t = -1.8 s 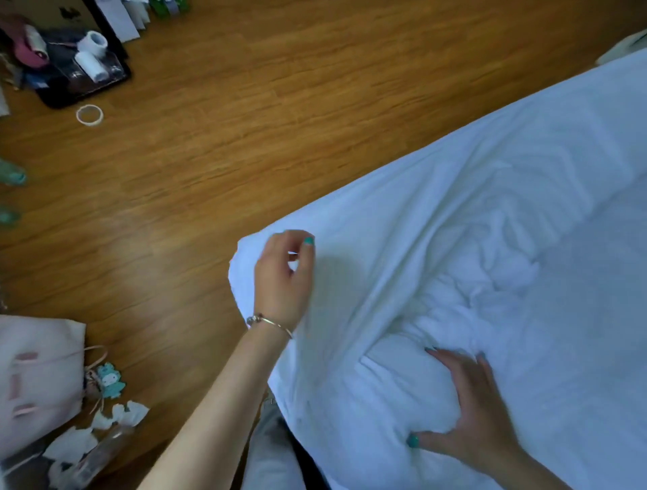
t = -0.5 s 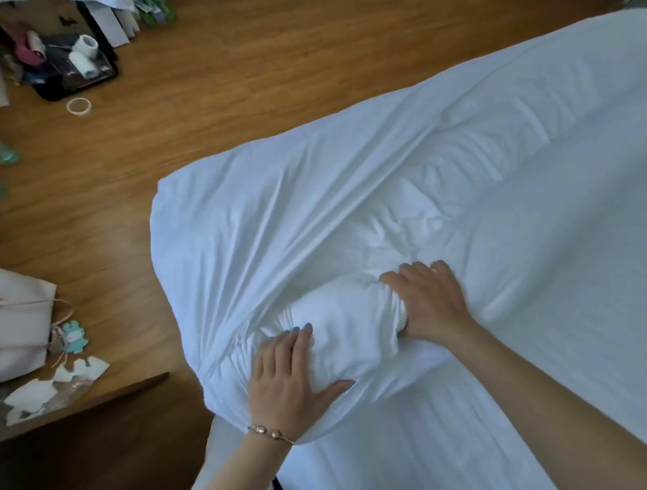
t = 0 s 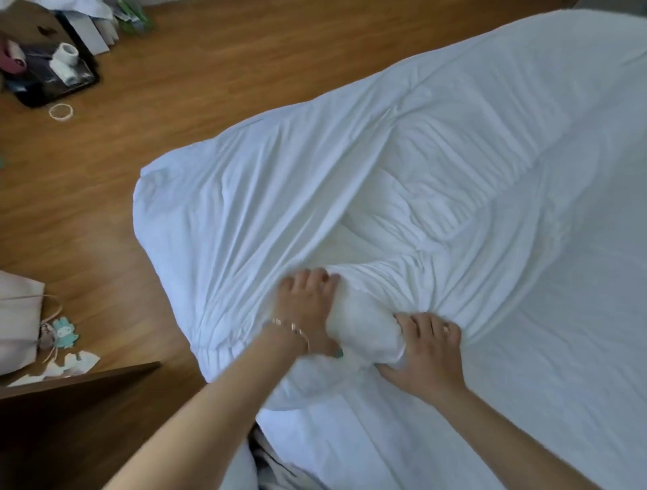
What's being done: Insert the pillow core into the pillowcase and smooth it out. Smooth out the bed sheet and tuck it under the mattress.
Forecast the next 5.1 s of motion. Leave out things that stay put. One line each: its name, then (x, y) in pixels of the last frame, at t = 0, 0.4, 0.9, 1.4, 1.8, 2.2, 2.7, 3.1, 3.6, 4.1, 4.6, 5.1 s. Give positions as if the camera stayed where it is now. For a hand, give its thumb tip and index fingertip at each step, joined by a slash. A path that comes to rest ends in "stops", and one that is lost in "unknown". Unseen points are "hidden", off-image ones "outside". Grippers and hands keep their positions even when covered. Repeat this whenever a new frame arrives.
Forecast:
white duvet in cover: (414, 187) (421, 184) (412, 179) (417, 194) (405, 168) (499, 253) stops
left hand: (348, 345)/(338, 274) (240, 248)/(239, 263) (343, 354)/(307, 296) (346, 389)/(333, 339) (253, 320)/(272, 289) (164, 241)/(202, 225) (116, 128)/(138, 120) (89, 36)/(101, 50) outside outside outside outside
right hand: (377, 365)/(400, 321) (379, 364)/(392, 317) (376, 344)/(370, 265) (350, 400)/(364, 335) (260, 309)/(280, 287) (206, 273)/(250, 238) (143, 140)/(179, 130) (105, 50)/(135, 70) outside/(248, 7) outside outside outside

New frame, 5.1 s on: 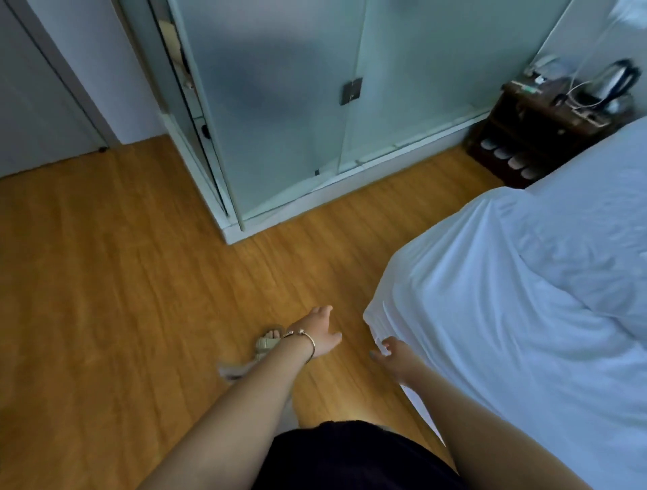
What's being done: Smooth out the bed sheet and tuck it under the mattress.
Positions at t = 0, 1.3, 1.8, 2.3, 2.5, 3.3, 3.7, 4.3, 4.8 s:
white duvet in cover: (541, 333) outside outside outside outside outside outside outside outside
left hand: (342, 331)/(330, 304) (568, 191)/(574, 202) (591, 228)/(590, 241) (558, 222)/(556, 238) (565, 203)/(567, 218) (581, 187)/(580, 201) (595, 191)/(592, 199) (588, 185)/(585, 195) (599, 177)/(597, 182)
right hand: (370, 351)/(384, 342) (546, 206)/(554, 239) (555, 200)/(533, 233) (535, 210)/(509, 229) (555, 192)/(517, 220) (536, 191)/(528, 204) (569, 179)/(555, 192) (566, 164)/(545, 192) (588, 169)/(563, 184)

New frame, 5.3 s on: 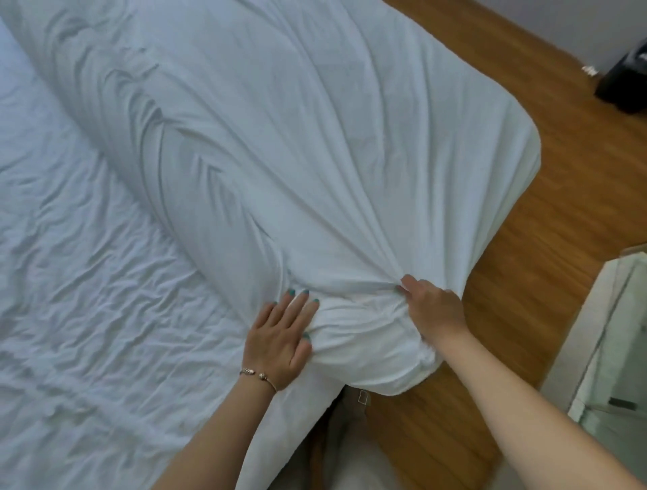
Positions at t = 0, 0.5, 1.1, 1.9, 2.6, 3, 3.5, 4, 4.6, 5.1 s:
white duvet in cover: (293, 152) (277, 157) (288, 212) (276, 224) (220, 214) (226, 263) (233, 243) (194, 280) (185, 313) (181, 348)
left hand: (304, 340)/(312, 311) (346, 282)/(335, 278) (265, 388)/(269, 375) (254, 422)/(256, 400) (275, 387)/(262, 388) (204, 456)/(222, 411) (272, 386)/(258, 378) outside/(162, 480) (189, 479)/(170, 472) outside
right hand: (416, 286)/(414, 288) (337, 359)/(361, 302) (303, 461)/(328, 423) (339, 415)/(343, 370) (297, 391)/(314, 378) (284, 460)/(289, 475) (292, 417)/(291, 409) outside/(290, 455) outside/(235, 445) outside

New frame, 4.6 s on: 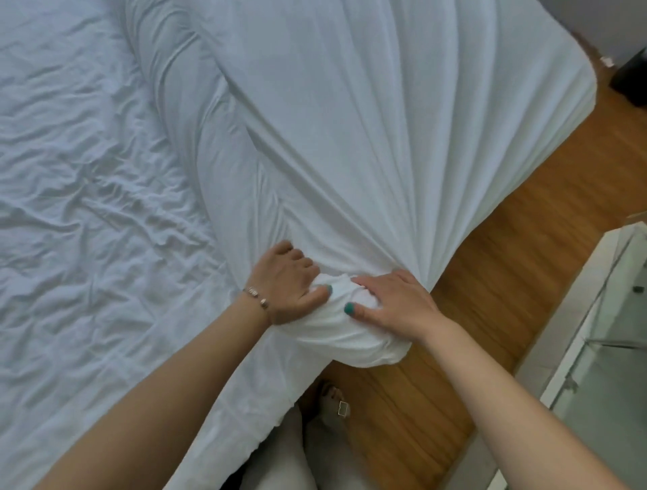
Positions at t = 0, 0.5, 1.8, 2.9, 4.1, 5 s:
white duvet in cover: (344, 126) (349, 148) (290, 128) (259, 104) (278, 140) (258, 179)
left hand: (327, 283)/(297, 288) (273, 293)/(255, 321) (253, 333)/(230, 326) (241, 315)/(181, 305) (221, 320)/(193, 317) (212, 373)/(190, 360)
right hand: (346, 302)/(349, 278) (348, 322)/(367, 351) (257, 327)/(249, 315) (288, 333)/(291, 310) (255, 347)/(253, 345) (217, 367)/(234, 345)

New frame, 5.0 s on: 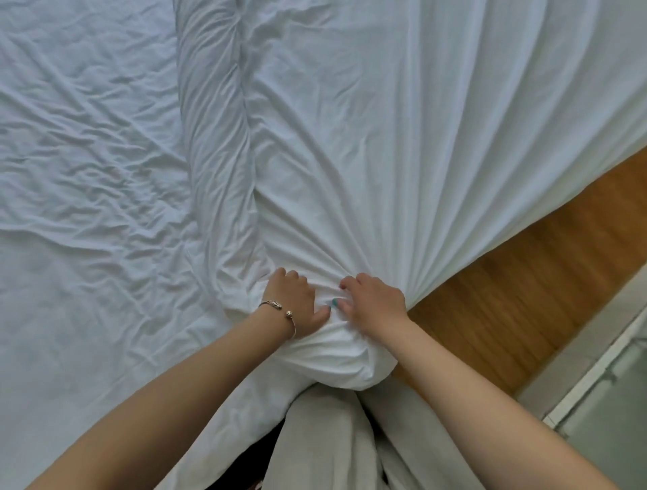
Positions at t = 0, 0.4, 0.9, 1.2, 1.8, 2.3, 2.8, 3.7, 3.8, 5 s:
white duvet in cover: (384, 141) (356, 173) (338, 174) (328, 181) (279, 191) (279, 171) (244, 195) (231, 208) (215, 226) (209, 268)
left hand: (331, 300)/(305, 290) (226, 344)/(209, 367) (282, 326)/(266, 317) (274, 345)/(252, 338) (180, 365)/(170, 384) (233, 334)/(217, 334) (173, 342)/(142, 371) (187, 361)/(159, 380) (169, 375)/(134, 402) (151, 460)/(127, 483)
right hand: (334, 295)/(341, 283) (354, 315)/(351, 313) (301, 316)/(303, 297) (278, 334)/(281, 305) (303, 306)/(307, 309) (240, 329)/(235, 308) (251, 313)/(254, 315) (197, 356)/(201, 330) (203, 348)/(207, 337) (186, 386)/(201, 377)

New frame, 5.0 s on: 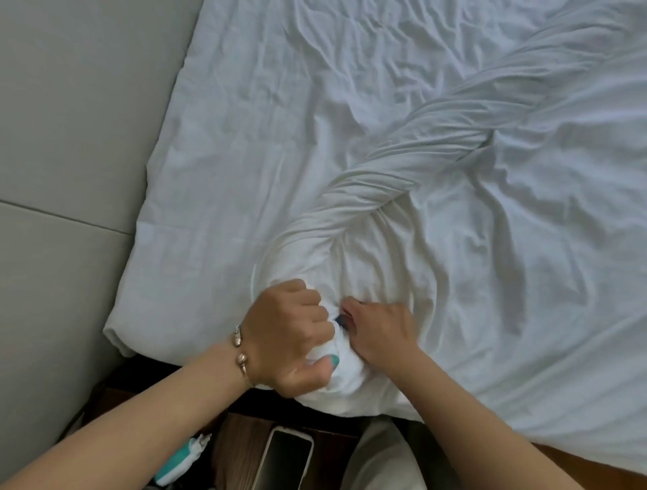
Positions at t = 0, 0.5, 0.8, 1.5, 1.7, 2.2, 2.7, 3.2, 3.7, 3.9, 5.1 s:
white duvet in cover: (516, 253) (521, 244) (597, 235) outside stops
left hand: (325, 350)/(298, 348) (311, 292)/(301, 299) (343, 321)/(332, 284) outside outside outside outside outside outside outside outside
right hand: (341, 305)/(349, 309) (356, 348)/(361, 345) (409, 382)/(390, 357) outside outside outside outside outside outside outside outside

